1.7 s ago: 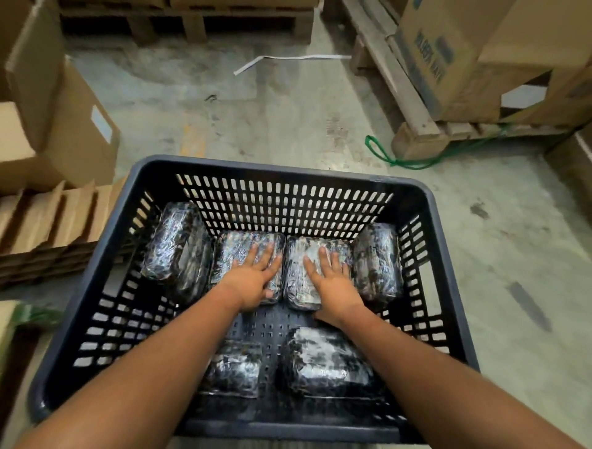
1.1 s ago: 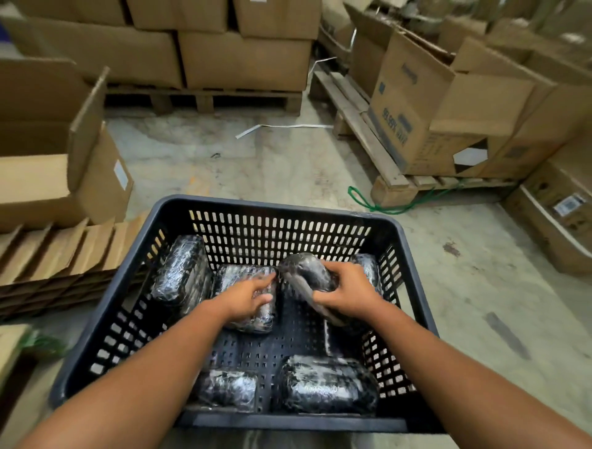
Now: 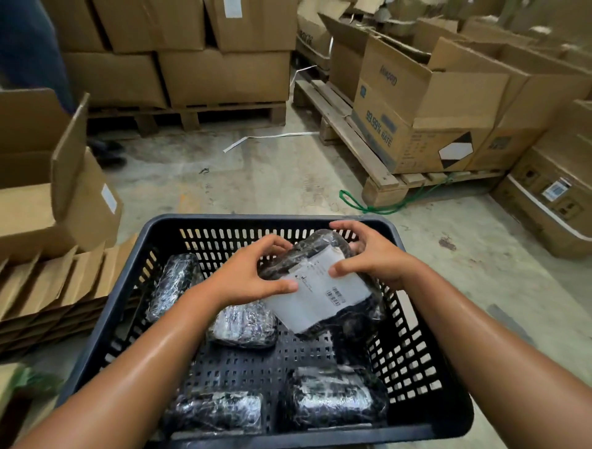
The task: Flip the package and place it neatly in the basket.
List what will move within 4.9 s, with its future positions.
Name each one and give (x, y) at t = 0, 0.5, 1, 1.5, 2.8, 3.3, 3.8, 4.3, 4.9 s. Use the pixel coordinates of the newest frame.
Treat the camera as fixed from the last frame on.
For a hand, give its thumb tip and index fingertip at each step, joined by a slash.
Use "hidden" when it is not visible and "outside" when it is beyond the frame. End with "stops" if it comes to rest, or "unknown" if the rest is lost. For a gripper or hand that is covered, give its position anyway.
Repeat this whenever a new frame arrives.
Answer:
black plastic-wrapped package with white label: (322, 285) (300, 277) (308, 303) (308, 305) (318, 340) stops
black plastic-wrapped package with white label: (361, 284) (361, 284) (361, 284) (361, 284) (354, 297) (339, 268) (313, 276) (313, 290) (314, 300)
left hand: (299, 286)/(296, 246) (278, 280)/(269, 238) (301, 305)/(294, 269) (300, 321)/(297, 284) (309, 332)/(313, 288) (335, 307)/(334, 243) (284, 278)/(275, 226) (305, 331)/(271, 248) (304, 339)/(292, 271)
right hand: (332, 276)/(328, 230) (330, 260)/(329, 227) (317, 336)/(327, 260) (320, 358)/(322, 284) (342, 292)/(345, 249) (336, 239)/(351, 216) (328, 291)/(332, 229) (330, 326)/(335, 242) (323, 335)/(331, 269)

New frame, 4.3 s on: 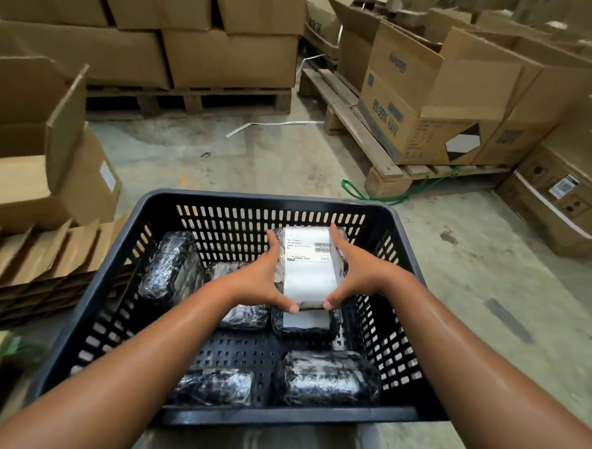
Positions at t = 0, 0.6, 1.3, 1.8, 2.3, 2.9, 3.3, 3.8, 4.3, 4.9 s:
black plastic-wrapped package with white label: (310, 267) (310, 282) (303, 304) stops
black plastic-wrapped package with white label: (327, 378) (327, 378) (327, 378) (325, 365) (318, 287) (317, 246) (311, 268) (309, 266) (298, 271) (298, 271)
black plastic-wrapped package with white label: (239, 298) (239, 298) (239, 298) (239, 298) (239, 298) (239, 298) (239, 298) (239, 298) (239, 298) (229, 291)
left hand: (300, 312)/(269, 229) (299, 322)/(290, 255) (298, 371)/(314, 343) (292, 384)/(307, 357) (278, 267)/(295, 238) (302, 299)/(287, 208) (303, 307)/(287, 233) (305, 309)/(287, 235) (226, 277)/(222, 216) (160, 293)/(186, 243)
right hand: (326, 309)/(335, 226) (318, 319)/(329, 254) (355, 382)/(348, 350) (353, 380)/(334, 346) (357, 273)/(343, 238) (335, 229)/(342, 194) (314, 299)/(326, 236) (319, 313)/(328, 236) (264, 268)/(262, 232) (250, 316)/(203, 286)

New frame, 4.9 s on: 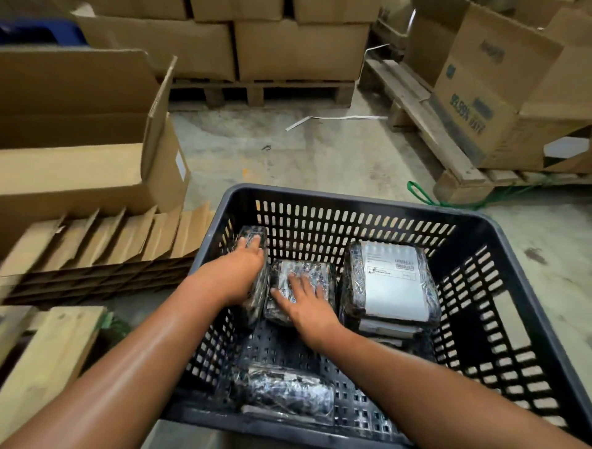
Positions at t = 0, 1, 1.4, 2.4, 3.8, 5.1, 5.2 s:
black plastic-wrapped package with white label: (300, 292) (353, 249) (340, 236) (313, 268) (322, 318) stops
black plastic-wrapped package with white label: (252, 273) (252, 273) (252, 273) (252, 273) (252, 273) (289, 287) (308, 283)
left hand: (238, 287)/(262, 239) (319, 246)/(317, 187) (303, 238)/(284, 186) (275, 311)/(292, 226) (261, 276)/(282, 266) (273, 240)/(285, 224) (286, 244)/(296, 218)
right hand: (317, 319)/(273, 283) (369, 228)/(361, 188) (337, 288)/(355, 183) (323, 306)/(329, 226) (314, 318)/(313, 284) (309, 275)/(300, 241) (337, 262)/(320, 228)

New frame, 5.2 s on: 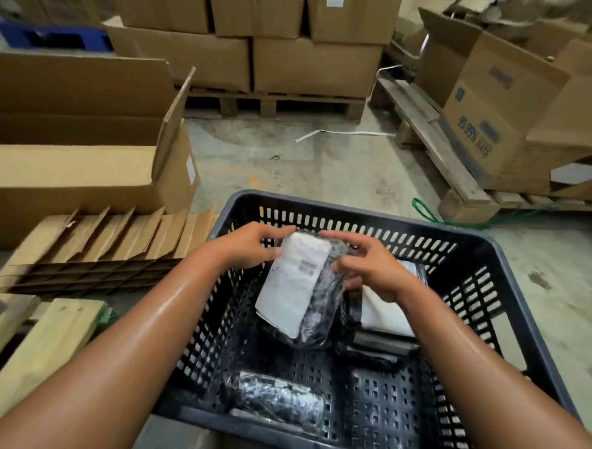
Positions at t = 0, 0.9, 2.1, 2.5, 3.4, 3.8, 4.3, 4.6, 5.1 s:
black plastic-wrapped package with white label: (302, 288) (308, 289) (320, 308) stops
black plastic-wrapped package with white label: (276, 401) (276, 401) (276, 401) (276, 401) (305, 351) (312, 282) stops
left hand: (286, 251)/(297, 226) (292, 304)/(280, 231) (292, 300)/(292, 253) (246, 390)/(281, 338) (272, 343)/(304, 303) (279, 259)/(300, 224) (294, 340)/(295, 233) (285, 330)/(295, 230) (289, 320)/(292, 238)
right hand: (334, 271)/(319, 237) (300, 313)/(322, 236) (317, 330)/(304, 280) (320, 402)/(294, 367) (339, 333)/(321, 307) (341, 295)/(354, 214) (321, 332)/(339, 245) (310, 326)/(342, 245) (309, 320)/(334, 257)

